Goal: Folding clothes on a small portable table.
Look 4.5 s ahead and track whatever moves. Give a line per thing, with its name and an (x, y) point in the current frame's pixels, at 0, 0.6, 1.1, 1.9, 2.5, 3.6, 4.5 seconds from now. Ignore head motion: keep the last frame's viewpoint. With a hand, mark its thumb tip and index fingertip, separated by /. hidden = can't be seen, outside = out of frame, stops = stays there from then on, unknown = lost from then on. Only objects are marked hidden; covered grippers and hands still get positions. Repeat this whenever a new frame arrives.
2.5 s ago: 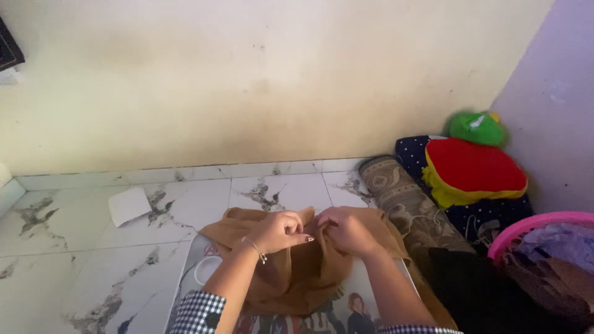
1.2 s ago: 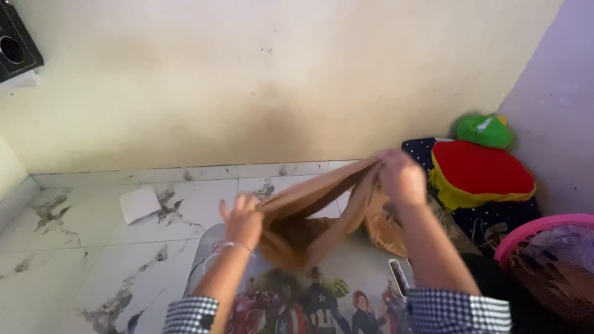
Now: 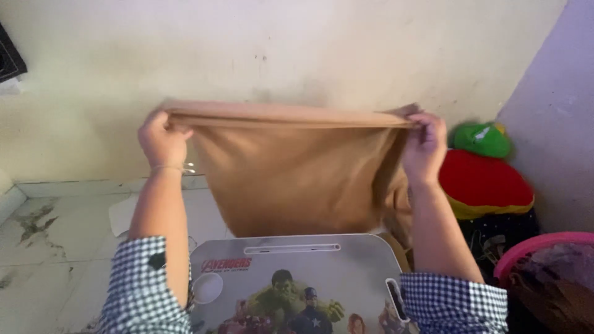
brown cloth: (299, 167) (293, 276) (286, 287) (278, 293) (282, 291) (321, 239) (307, 170)
left hand: (187, 127)/(183, 117) (170, 299)/(172, 295) (303, 307)/(306, 297) (346, 308)/(342, 307) (367, 267)/(363, 262) (189, 263)/(178, 251) (184, 182)/(173, 150)
right hand: (414, 127)/(413, 119) (376, 333)/(366, 329) (404, 266)/(415, 267) (399, 270)/(407, 268) (376, 269)/(369, 269) (460, 210)/(470, 211) (491, 160)/(494, 138)

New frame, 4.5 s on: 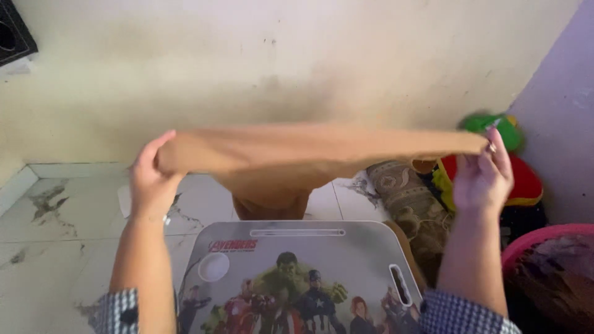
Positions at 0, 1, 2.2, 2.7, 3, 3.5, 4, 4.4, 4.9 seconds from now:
brown cloth: (306, 156) (307, 286) (304, 296) (307, 297) (323, 295) (325, 297) (329, 215) (323, 217) (319, 163)
left hand: (185, 166)/(175, 134) (197, 313)/(198, 315) (225, 273)/(214, 277) (232, 261)/(222, 265) (228, 265)/(221, 267) (256, 270)/(243, 262) (207, 188)/(223, 177) (184, 164)/(189, 159) (184, 115)/(181, 114)
right hand: (486, 149)/(491, 128) (424, 288)/(421, 293) (374, 255)/(386, 252) (379, 240)/(381, 232) (423, 268)/(431, 273) (414, 268)/(416, 274) (468, 191)/(465, 180) (516, 166)/(511, 155) (477, 139)/(471, 128)

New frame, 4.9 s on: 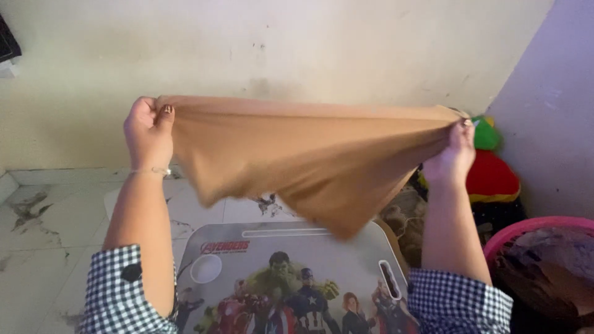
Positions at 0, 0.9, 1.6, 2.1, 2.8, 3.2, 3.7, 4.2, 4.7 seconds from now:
brown cloth: (306, 153) (293, 280) (299, 288) (289, 292) (309, 281) (338, 298) (311, 299) (305, 298) (302, 297)
left hand: (171, 107)/(168, 106) (229, 259)/(214, 262) (229, 267)/(215, 260) (238, 251)/(240, 247) (206, 251)/(214, 248) (216, 314)/(221, 296) (207, 285)/(214, 271) (225, 253)/(218, 246) (221, 247)/(213, 248)
right hand: (457, 128)/(452, 118) (363, 239)/(375, 228) (369, 251)/(372, 248) (298, 239)/(293, 228) (452, 199)/(451, 201) (493, 233)/(498, 229) (392, 238)/(393, 238) (384, 243)/(393, 237) (370, 238)/(376, 227)

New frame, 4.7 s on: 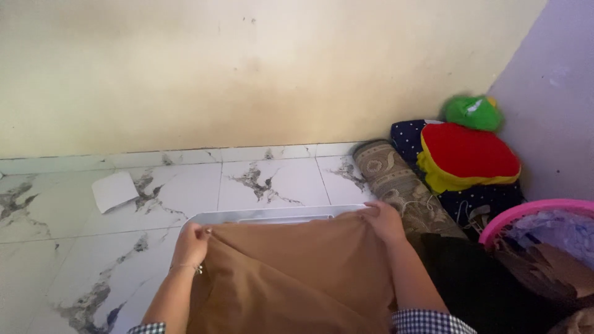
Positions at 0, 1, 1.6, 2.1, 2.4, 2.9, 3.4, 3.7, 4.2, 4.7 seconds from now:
brown cloth: (295, 276) (293, 200) (293, 175) (295, 260) (286, 257) (288, 270) (294, 265) (293, 260) (297, 263) (302, 255)
left hand: (211, 232)/(203, 234) (183, 148)/(176, 140) (154, 115)/(152, 100) (236, 201)/(211, 181) (265, 239)/(258, 218) (201, 262)/(201, 240) outside/(228, 284) (191, 315)/(203, 293) (176, 304)/(185, 287) (204, 236)/(197, 234)
right hand: (360, 215)/(366, 205) (405, 154)/(410, 150) (478, 121)/(491, 125) (347, 201)/(348, 194) (308, 244)/(309, 227) (362, 246)/(360, 224) outside/(357, 279) (390, 298)/(374, 273) (422, 295)/(412, 285) (378, 218)/(391, 207)

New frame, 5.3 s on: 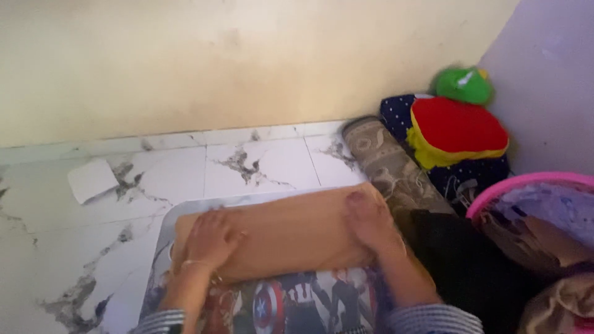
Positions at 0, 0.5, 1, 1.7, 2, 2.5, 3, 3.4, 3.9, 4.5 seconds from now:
brown cloth: (283, 234) (279, 227) (278, 237) (282, 228) (287, 228) (309, 235) (278, 236) (281, 235) (294, 224) (285, 190)
left hand: (243, 233)/(235, 210) (226, 274)/(253, 242) (288, 238)/(283, 206) (185, 222)/(175, 214) (198, 231)/(170, 244) (252, 202)/(238, 184) (189, 247)/(166, 248) (239, 254)/(240, 264) (220, 187)/(228, 182) (259, 116)/(255, 113)
right hand: (348, 216)/(350, 198) (369, 246)/(350, 231) (296, 233)/(298, 210) (276, 217)/(281, 200) (246, 218)/(249, 199) (321, 203)/(307, 201) (257, 213)/(260, 197) (246, 227)/(260, 205) (284, 168)/(285, 175) (332, 113)/(325, 114)

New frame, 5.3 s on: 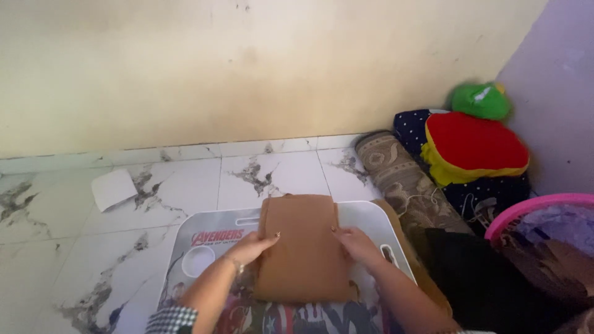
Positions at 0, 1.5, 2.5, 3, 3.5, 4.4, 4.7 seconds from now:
brown cloth: (301, 249) (299, 246) outside outside outside outside hidden
left hand: (280, 237)/(281, 245) (281, 232)/(282, 232) outside outside outside (229, 250)/(220, 241) (308, 231)/(303, 223)
right hand: (332, 231)/(330, 241) (319, 221)/(329, 210) (82, 333)/(69, 308) outside outside (245, 254)/(244, 238) (326, 233)/(327, 220)

